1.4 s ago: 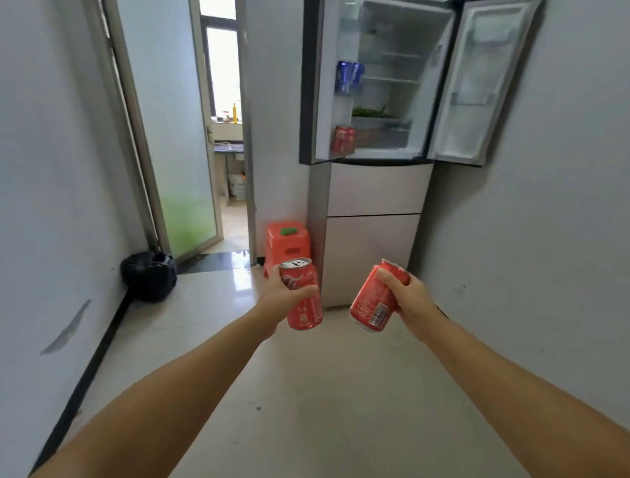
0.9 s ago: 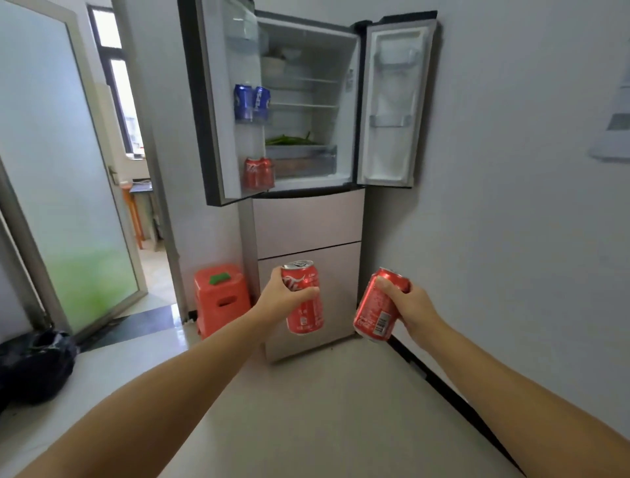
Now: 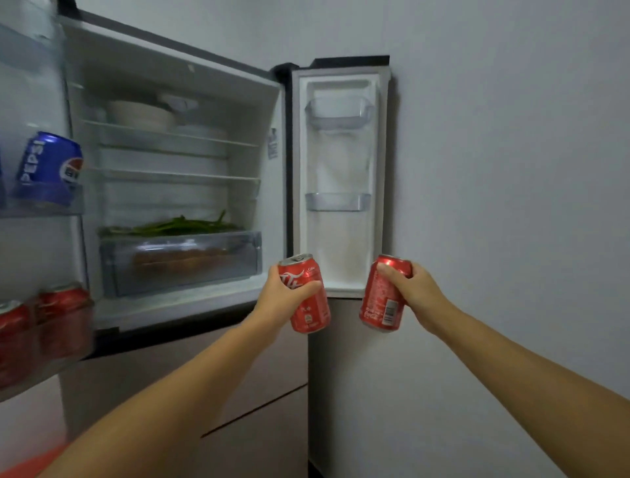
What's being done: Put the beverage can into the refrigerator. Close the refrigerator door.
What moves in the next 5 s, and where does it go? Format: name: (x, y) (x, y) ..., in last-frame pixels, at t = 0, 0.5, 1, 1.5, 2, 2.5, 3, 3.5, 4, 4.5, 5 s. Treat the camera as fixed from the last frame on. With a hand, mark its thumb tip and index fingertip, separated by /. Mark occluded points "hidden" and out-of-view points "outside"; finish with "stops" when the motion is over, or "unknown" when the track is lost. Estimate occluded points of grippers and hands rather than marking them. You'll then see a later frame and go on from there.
red Coca-Cola can: (305, 294) (315, 160) (325, 182) (325, 187) stops
red Coca-Cola can: (385, 293) (346, 163) (342, 185) (342, 186) (348, 185) stops
left refrigerator door: (34, 217) (34, 217) (34, 217) (34, 217) (34, 217) (34, 217) outside outside (92, 197) (142, 199) (128, 200)
left hand: (321, 283)/(294, 263) (325, 154)/(311, 142) (333, 175)/(321, 165) (334, 185)/(312, 162) (326, 190)/(300, 169) (250, 281)/(233, 263) outside outside (127, 241)/(133, 210) (202, 233)/(214, 209) (218, 226)/(221, 207)
right hand: (376, 268)/(385, 263) (345, 143)/(356, 141) (338, 171)/(350, 169) (343, 181)/(358, 168) (355, 183)/(368, 169) (267, 278)/(262, 263) outside (30, 337)/(56, 341) (178, 290)/(174, 280) (195, 289)/(212, 251) (200, 273)/(205, 252)

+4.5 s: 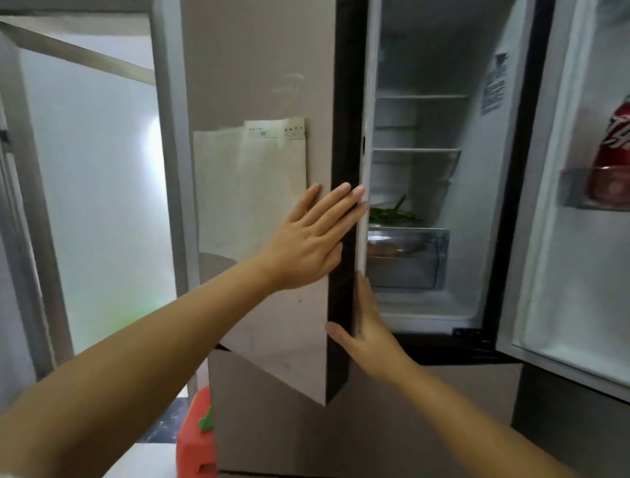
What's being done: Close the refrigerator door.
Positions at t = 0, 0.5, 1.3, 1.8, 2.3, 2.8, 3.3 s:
right refrigerator door: (581, 187) (581, 187) (581, 187) outside (595, 172) (475, 180) (465, 191)
left hand: (340, 237)/(361, 199) (376, 223)/(385, 194) outside outside (508, 189)/(501, 157) (424, 257)/(438, 240) (385, 244)/(406, 224)
right hand: (318, 323)/(356, 265) (345, 286)/(357, 256) outside outside (597, 346)/outside (398, 308)/(434, 261) (400, 289)/(399, 260)

